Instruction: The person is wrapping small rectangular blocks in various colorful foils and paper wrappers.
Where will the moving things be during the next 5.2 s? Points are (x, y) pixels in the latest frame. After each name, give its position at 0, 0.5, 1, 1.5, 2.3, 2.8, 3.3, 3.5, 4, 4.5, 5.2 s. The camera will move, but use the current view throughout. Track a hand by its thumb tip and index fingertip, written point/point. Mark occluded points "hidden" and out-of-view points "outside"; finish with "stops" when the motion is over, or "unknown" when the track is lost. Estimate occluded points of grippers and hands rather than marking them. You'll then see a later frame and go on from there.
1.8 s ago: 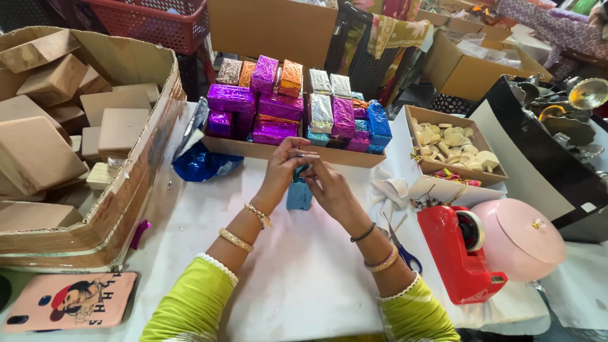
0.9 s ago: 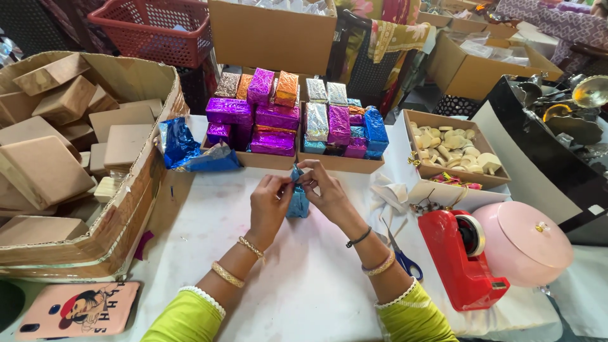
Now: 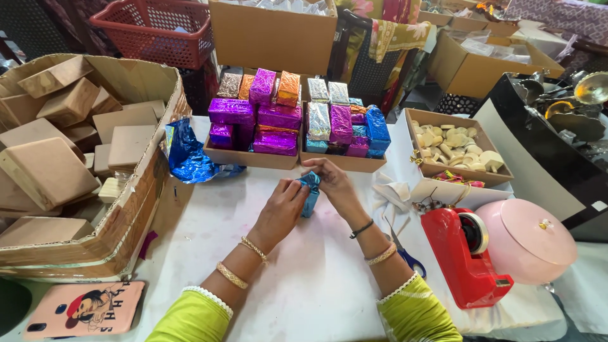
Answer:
right hand: (312, 183)/(305, 164) (313, 184)/(311, 165) (317, 188)/(314, 164) (313, 194)/(313, 170) (323, 188)/(320, 168) (317, 189)/(318, 170) (324, 184)/(322, 169) (319, 185)/(319, 171) (321, 187)/(319, 170) (320, 182)/(324, 169) (316, 201)/(316, 178)

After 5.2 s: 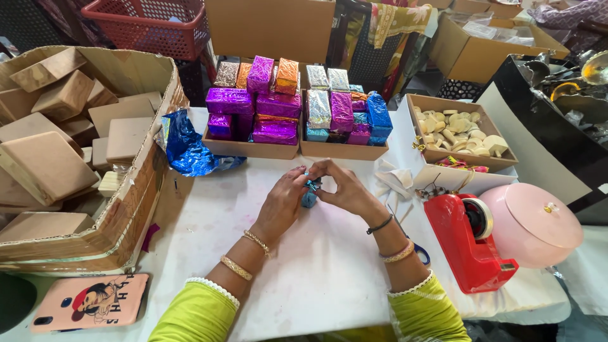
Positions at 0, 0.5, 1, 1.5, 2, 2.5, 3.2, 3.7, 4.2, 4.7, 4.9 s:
right hand: (314, 193)/(313, 169) (314, 188)/(310, 176) (333, 172)/(330, 159) (320, 184)/(316, 173) (318, 189)/(315, 179) (314, 188)/(315, 175) (315, 188)/(314, 174) (315, 187)/(313, 173) (314, 187)/(313, 173) (315, 188)/(318, 174) (320, 179)/(317, 170)

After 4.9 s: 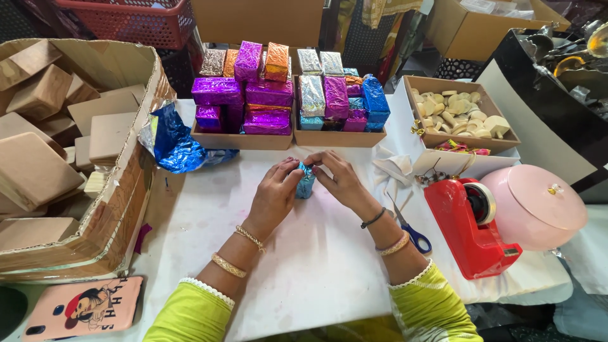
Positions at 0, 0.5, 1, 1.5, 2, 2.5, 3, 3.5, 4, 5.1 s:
right hand: (314, 170)/(310, 161) (305, 183)/(300, 166) (308, 180)/(305, 172) (306, 180)/(300, 171) (308, 180)/(309, 164) (307, 177)/(307, 168) (307, 180)/(304, 169) (323, 164)/(321, 159) (307, 173)/(309, 168) (326, 173)/(331, 164)

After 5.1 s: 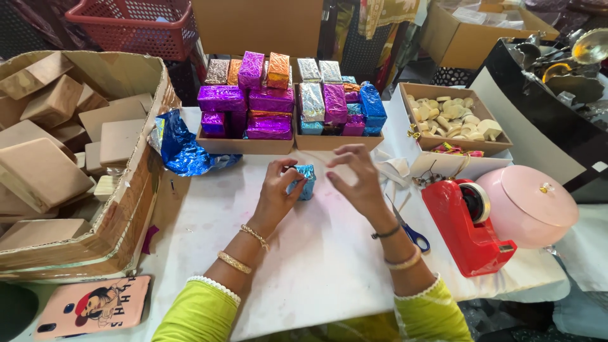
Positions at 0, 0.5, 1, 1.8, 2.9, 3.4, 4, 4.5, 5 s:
right hand: (328, 174)/(333, 165) (433, 227)/(435, 218) (416, 235)/(417, 231) (510, 255)/(513, 244) (505, 251)/(518, 248) (504, 252)/(505, 251) (507, 255)/(508, 258) (440, 249)/(440, 247) (314, 186)/(318, 187)

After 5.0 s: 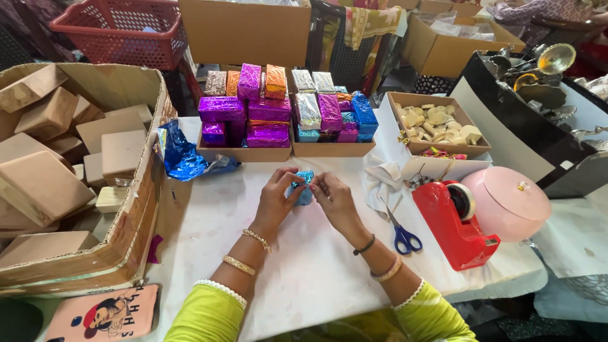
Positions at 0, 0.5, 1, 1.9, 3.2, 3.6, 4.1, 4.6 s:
light blue foil-wrapped block: (302, 188) (302, 189) (301, 189) (300, 189) (307, 189) (320, 185) (313, 188) (311, 192)
left hand: (303, 185)/(299, 178) (303, 185)/(300, 179) (303, 186)/(301, 180) (307, 190)/(297, 178) (314, 207)/(322, 190) (329, 219)/(328, 190) (313, 203)/(299, 176) (311, 203)/(298, 177)
right hand: (312, 186)/(315, 187) (308, 186)/(312, 185) (310, 186)/(309, 180) (312, 190)/(309, 181) (330, 181)/(313, 181) (332, 183)/(325, 169) (328, 185)/(322, 171) (320, 196)/(323, 174)

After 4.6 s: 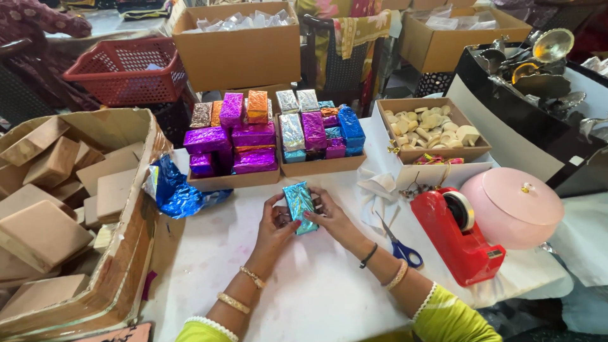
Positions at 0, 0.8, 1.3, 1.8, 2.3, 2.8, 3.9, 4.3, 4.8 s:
light blue foil-wrapped block: (300, 208) (327, 122) (333, 113) (333, 115) (329, 119) stops
dark blue foil-wrapped block: (351, 126) (351, 126) (351, 126) (351, 126) (346, 124) (350, 137) (327, 202) stops
left hand: (299, 221)/(284, 195) (325, 127)/(315, 112) (336, 115)/(325, 102) (343, 133)/(339, 119) (312, 199)/(314, 193) (322, 197)/(318, 182) (322, 198)/(318, 187) (327, 202)/(327, 192) (330, 203)/(324, 187)
right hand: (306, 213)/(309, 189) (335, 199)/(329, 193) (340, 190)/(338, 184) (356, 157)/(360, 149) (341, 137)/(350, 120) (366, 160)/(370, 141) (335, 198)/(331, 183) (333, 195)/(329, 187) (337, 195)/(335, 189)

